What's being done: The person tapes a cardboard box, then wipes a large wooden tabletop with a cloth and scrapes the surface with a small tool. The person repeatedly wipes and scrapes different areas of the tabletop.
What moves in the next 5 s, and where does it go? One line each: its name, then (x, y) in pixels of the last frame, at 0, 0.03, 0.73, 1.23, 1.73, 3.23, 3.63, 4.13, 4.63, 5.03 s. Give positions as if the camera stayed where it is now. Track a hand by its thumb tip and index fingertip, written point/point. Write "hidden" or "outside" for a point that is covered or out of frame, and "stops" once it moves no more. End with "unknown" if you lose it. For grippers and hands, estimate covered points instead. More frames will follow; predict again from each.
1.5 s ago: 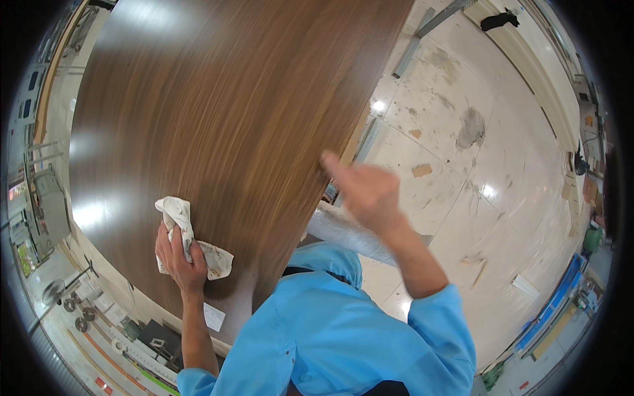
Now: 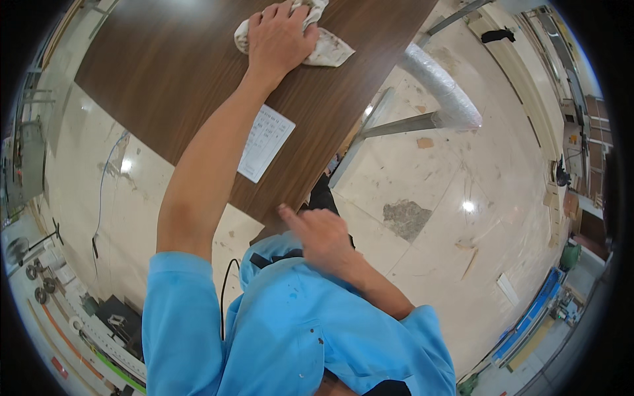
stained white cloth: (302, 35) (303, 35) (329, 39) (332, 40) (299, 29) outside outside (388, 28) (409, 26) (417, 9)
small dark metal scraper: hidden hidden hidden hidden hidden (414, 36) (456, 77) outside outside outside
left hand: (310, 28)/(303, 10) (310, 28)/(302, 12) (314, 17)/(302, 5) (313, 15)/(301, 4) (308, 25)/(301, 8) outside outside (397, 46)/(397, 39) (415, 31)/(413, 29) (409, 12)/(422, 4)
right hand: (304, 226)/(290, 206) (306, 228)/(291, 209) (287, 232)/(275, 217) (325, 182)/(315, 161) (348, 140)/(339, 120) (424, 48)/(420, 35) (454, 74)/(453, 71) outside outside (438, 6)/outside

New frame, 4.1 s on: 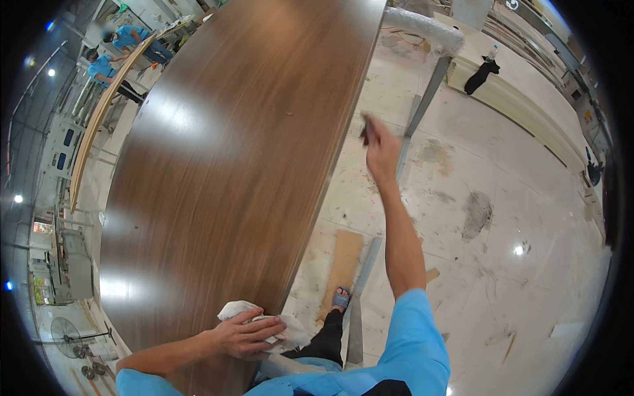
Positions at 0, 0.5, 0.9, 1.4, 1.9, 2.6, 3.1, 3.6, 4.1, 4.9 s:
stained white cloth: (260, 326) (269, 331) (271, 305) (170, 385) (171, 389) (178, 338) (179, 351) (181, 353) (175, 343) (162, 333)
small dark metal scraper: (367, 128) (372, 70) (315, 228) (257, 363) outside outside outside (177, 378) outside outside
left hand: (264, 354)/(263, 345) (268, 345)/(266, 345) (268, 309)/(273, 299) (160, 386)/(150, 377) (166, 390)/(157, 379) (181, 339)/(170, 325) (184, 354)/(183, 347) (184, 355)/(184, 349) (176, 342)/(177, 338) (162, 332)/(166, 329)
right hand: (369, 129)/(365, 116) (375, 69)/(369, 58) (327, 236)/(313, 222) (269, 367)/(256, 362) outside outside outside (181, 383)/(179, 380) outside outside

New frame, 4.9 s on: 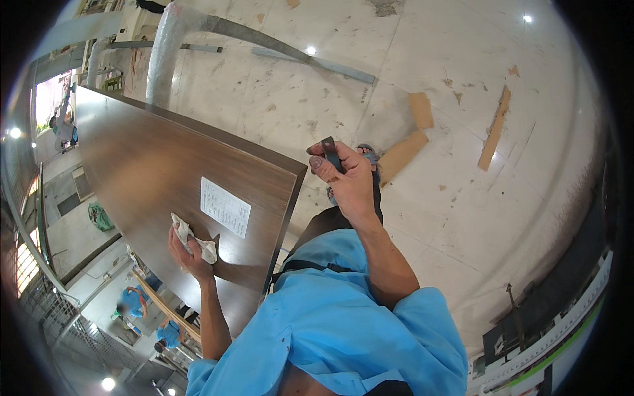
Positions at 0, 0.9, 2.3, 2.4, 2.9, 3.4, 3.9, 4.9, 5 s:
stained white cloth: (192, 240) (210, 254) (214, 311) (201, 306) (206, 295) (205, 292) (241, 307) (253, 311) (251, 310)
small dark metal scraper: (331, 153) hidden hidden hidden (262, 317) (262, 322) (295, 325) (240, 311) (238, 317)
left hand: (189, 239)/(177, 226) (209, 253)/(193, 241) (214, 314)/(210, 309) (202, 308)/(193, 305) (212, 297)/(203, 293) (213, 296)/(203, 291) (257, 314)/(242, 311) (258, 320)/(262, 312) (255, 317)/(250, 307)
right hand: (311, 156)/(309, 154) (310, 198)/(276, 189) (267, 319)/(252, 316) (264, 325)/(251, 324) (267, 317)/(252, 315) (271, 325)/(258, 322) (292, 323)/(292, 322) (235, 307)/(238, 303) (235, 313)/(236, 310)

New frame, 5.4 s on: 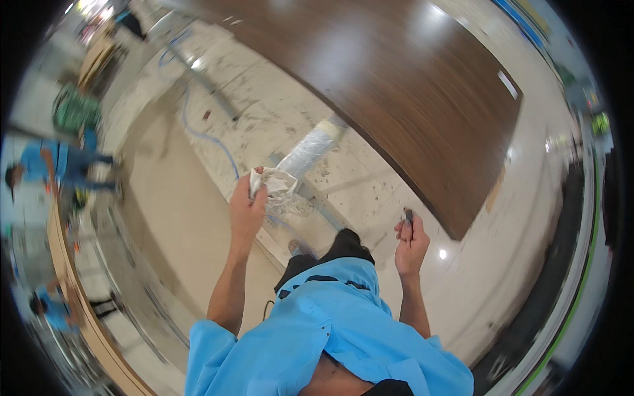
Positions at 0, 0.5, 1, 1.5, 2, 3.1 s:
stained white cloth: (274, 187) (305, 90) (303, 61) (275, 44) (258, 36) (242, 31)
small dark metal scraper: (408, 216) (452, 226) (447, 224) (442, 221) hidden (450, 244)
left hand: (263, 187)/(254, 169) (303, 81)/(301, 70) (318, 69)/(325, 58) (285, 49)/(291, 40) (270, 40)/(270, 30) (253, 32)/(250, 24)
right hand: (408, 221)/(404, 210) (449, 234)/(458, 225) (398, 203)/(414, 188) (438, 224)/(446, 221) (337, 121)/(348, 109) (452, 244)/(460, 244)

